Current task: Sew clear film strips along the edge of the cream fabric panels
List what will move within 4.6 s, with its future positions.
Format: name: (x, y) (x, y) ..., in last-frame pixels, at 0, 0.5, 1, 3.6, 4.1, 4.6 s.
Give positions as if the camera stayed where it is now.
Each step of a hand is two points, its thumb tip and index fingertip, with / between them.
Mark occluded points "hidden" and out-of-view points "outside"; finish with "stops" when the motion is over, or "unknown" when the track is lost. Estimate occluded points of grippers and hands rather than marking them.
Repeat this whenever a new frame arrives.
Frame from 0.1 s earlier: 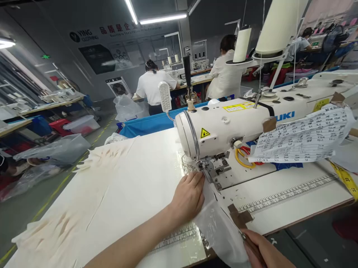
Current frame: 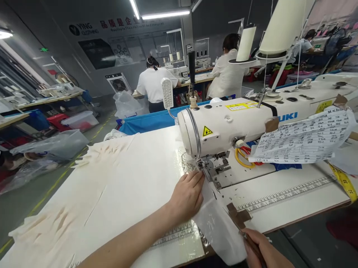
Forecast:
sheer cream fabric panel: (217, 226) (216, 226) (216, 219) (193, 172) (191, 169) (188, 160)
left hand: (201, 190)/(207, 176) (201, 190)/(207, 175) (206, 197)/(208, 179) (210, 201)/(208, 181) (208, 200)/(208, 180) (205, 189)/(203, 175)

